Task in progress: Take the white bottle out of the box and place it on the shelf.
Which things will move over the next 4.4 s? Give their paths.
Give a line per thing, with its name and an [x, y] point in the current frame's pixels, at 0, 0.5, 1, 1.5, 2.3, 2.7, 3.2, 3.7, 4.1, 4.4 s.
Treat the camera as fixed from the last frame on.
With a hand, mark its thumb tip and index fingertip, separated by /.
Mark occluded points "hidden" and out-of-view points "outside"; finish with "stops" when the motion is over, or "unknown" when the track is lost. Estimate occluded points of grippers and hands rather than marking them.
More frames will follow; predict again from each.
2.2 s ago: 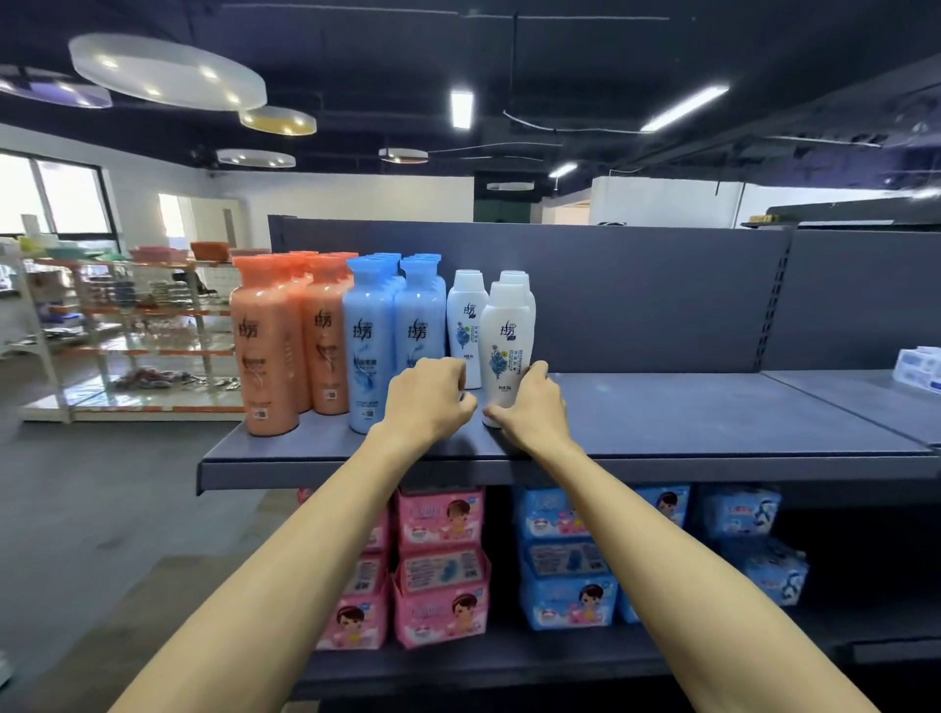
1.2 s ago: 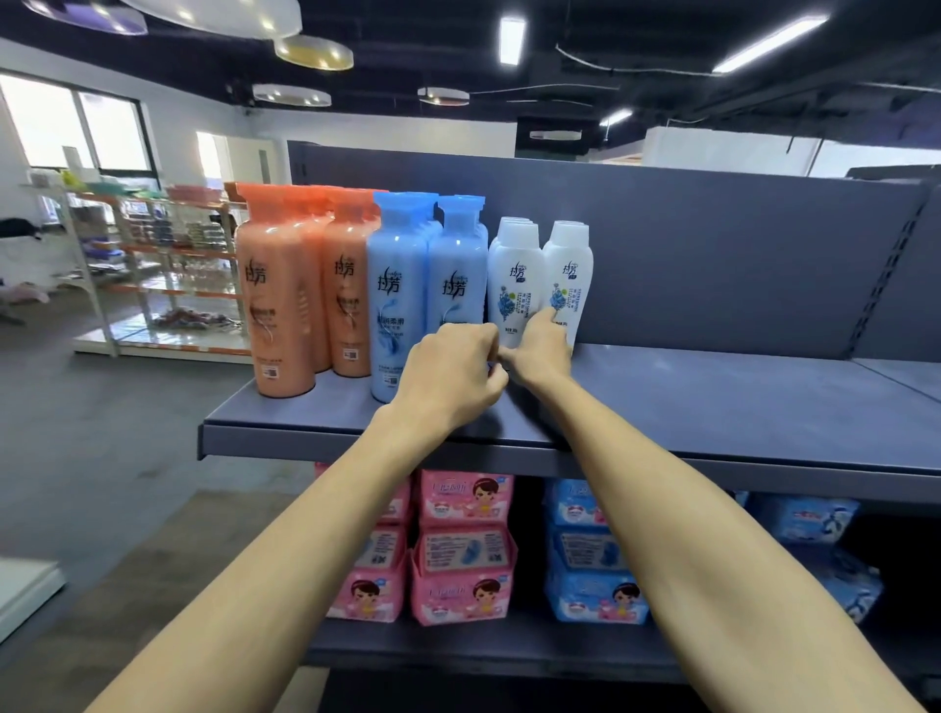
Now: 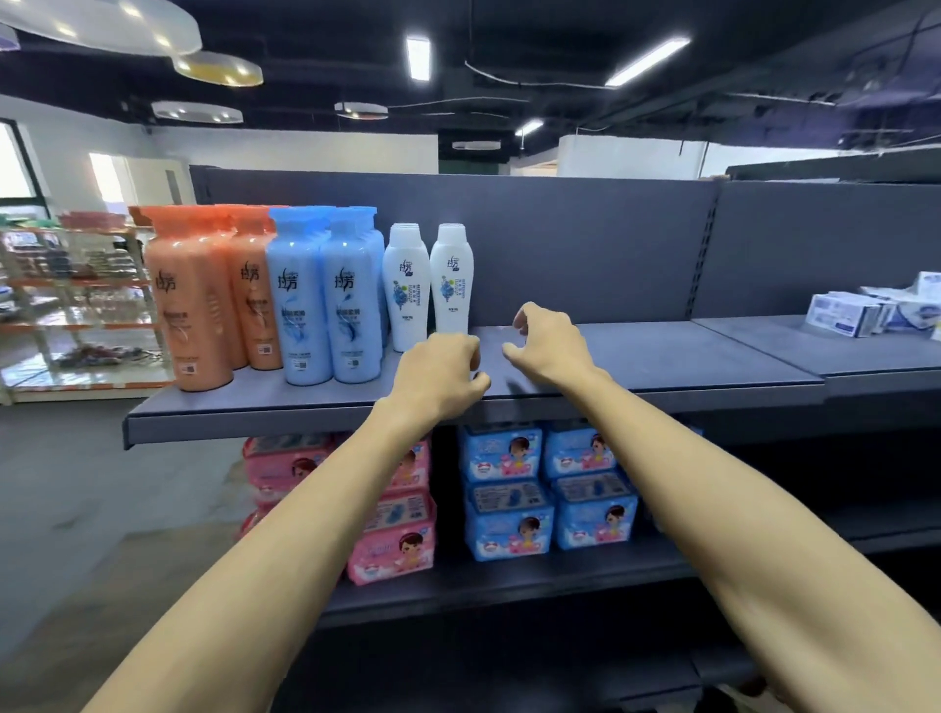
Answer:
white shampoo bottle: hidden outside outside outside outside outside outside [604, 613] [613, 521] [597, 427]
left hand: [478, 371]/[470, 369] [623, 531]/[614, 529] outside outside outside outside outside [581, 636]/[574, 635] [566, 545]/[558, 542] [522, 463]/[512, 462]
right hand: [509, 345]/[520, 329] [658, 518]/[669, 507] outside/[671, 710] outside outside outside outside [600, 605]/[613, 582] [609, 501]/[619, 473] [593, 386]/[602, 375]

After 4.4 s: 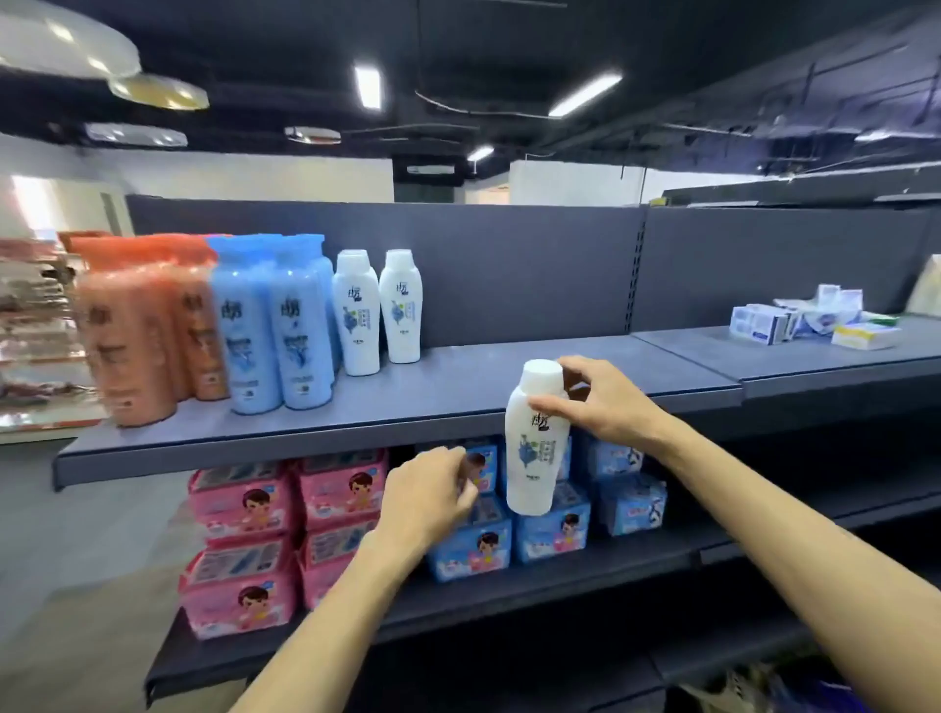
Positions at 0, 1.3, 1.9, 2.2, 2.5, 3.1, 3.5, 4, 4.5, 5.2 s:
white shampoo bottle: [537, 438] [440, 334] [441, 330] [427, 324] [416, 317] [407, 313] [406, 313] [400, 319] stops
left hand: [470, 477]/[461, 477] [383, 348]/[378, 353] [389, 367]/[382, 371] [386, 368]/[378, 373] [372, 375]/[368, 377] [376, 371]/[373, 373] [380, 374]/[377, 376] [398, 370]/[396, 371] [500, 392]/[493, 393] [582, 687]/[578, 687]
right hand: [531, 400]/[540, 389] [429, 309]/[446, 290] [413, 375]/[458, 352] [402, 369]/[444, 346] [390, 359]/[432, 337] [383, 352]/[421, 332] [383, 354]/[423, 332] [412, 349]/[442, 330] [521, 364]/[540, 351] [597, 646]/[609, 628]

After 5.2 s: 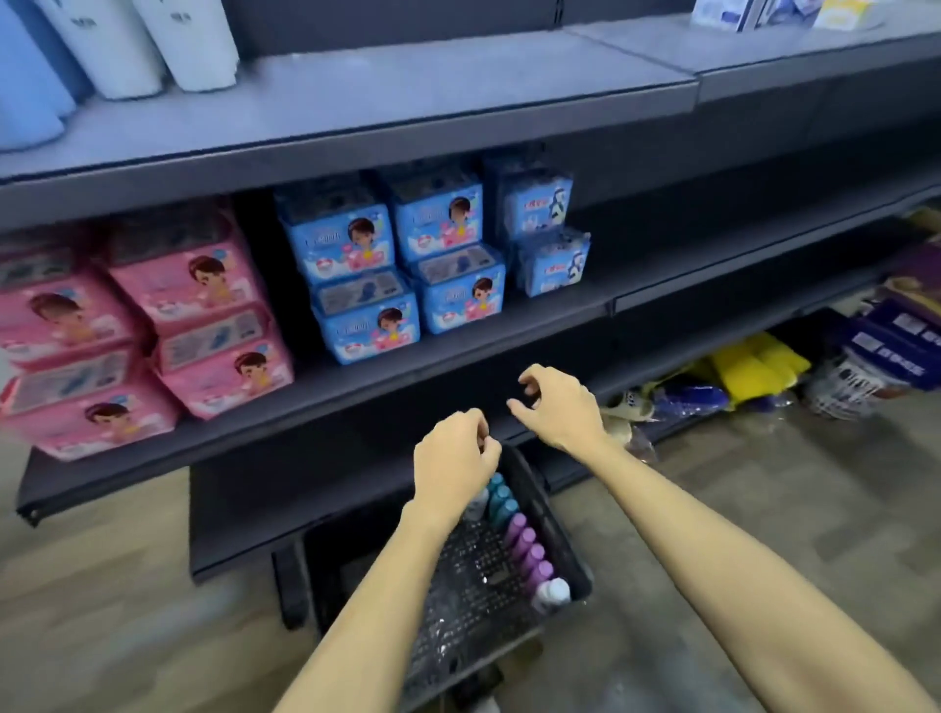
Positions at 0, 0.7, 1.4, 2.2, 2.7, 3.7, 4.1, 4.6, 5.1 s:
white shampoo bottle: [475, 504] [475, 504] [470, 498] [469, 478] [459, 415] [301, 54] outside outside outside
left hand: [489, 437]/[486, 438] [467, 562]/[465, 562] [463, 576]/[462, 570] [461, 517]/[459, 518] [444, 440]/[442, 442] [251, 82]/[231, 61] outside outside outside
right hand: [507, 400]/[519, 383] [489, 514]/[499, 496] [472, 502]/[478, 492] [469, 484]/[477, 467] [457, 419]/[467, 395] outside outside outside [92, 33]/outside

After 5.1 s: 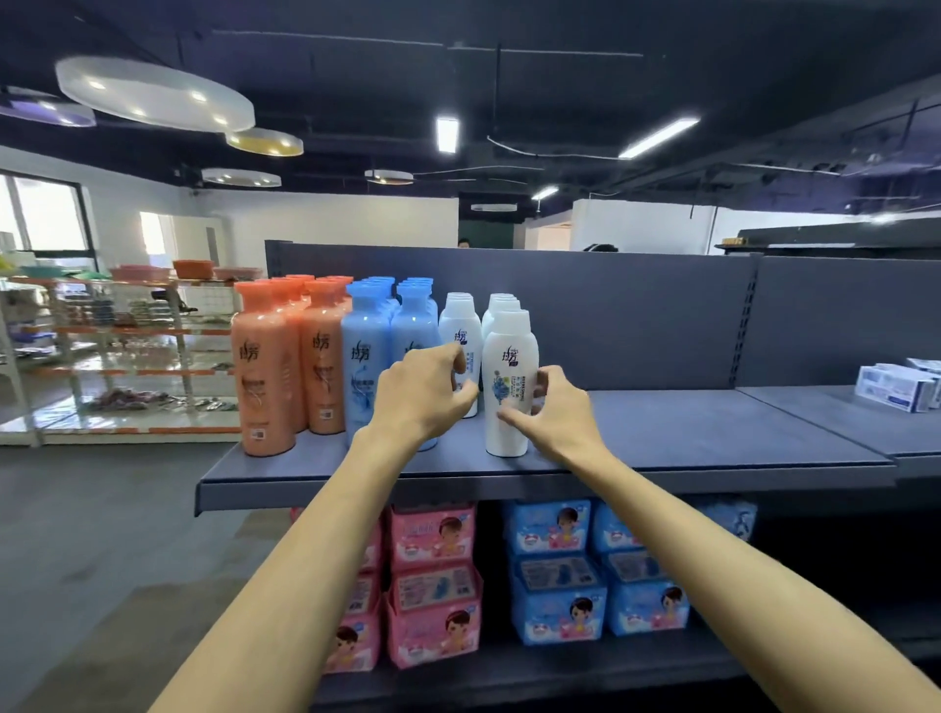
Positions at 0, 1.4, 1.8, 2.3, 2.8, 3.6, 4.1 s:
white shampoo bottle: [509, 384] [462, 362] stops
left hand: [467, 379]/[460, 369] [447, 388]/[437, 383] [447, 397]/[437, 391] [484, 427]/[474, 420] [645, 514]/[634, 507] outside outside
right hand: [498, 414]/[531, 386] [448, 402]/[481, 384] [448, 408]/[486, 390] [505, 421]/[533, 407] [698, 509]/[693, 510] outside outside

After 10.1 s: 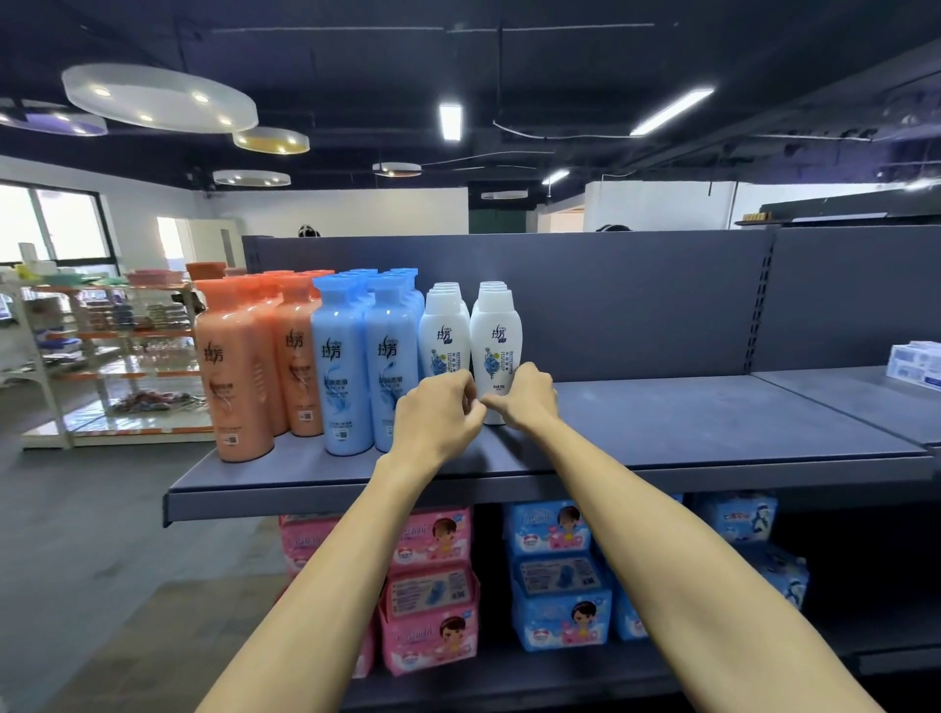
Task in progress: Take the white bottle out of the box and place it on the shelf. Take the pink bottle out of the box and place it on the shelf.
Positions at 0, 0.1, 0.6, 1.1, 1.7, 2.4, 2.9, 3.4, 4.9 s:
pink bottle: hidden hidden hidden hidden outside outside outside outside [672, 555]
left hand: [478, 399]/[469, 400] [479, 402]/[469, 403] [510, 412]/[503, 413] [687, 454]/[676, 453] outside outside outside outside [603, 548]/[602, 549]
right hand: [483, 399]/[516, 384] [482, 400]/[516, 386] [526, 413]/[558, 394] [700, 438]/[719, 421] outside outside outside outside [675, 503]/[667, 492]

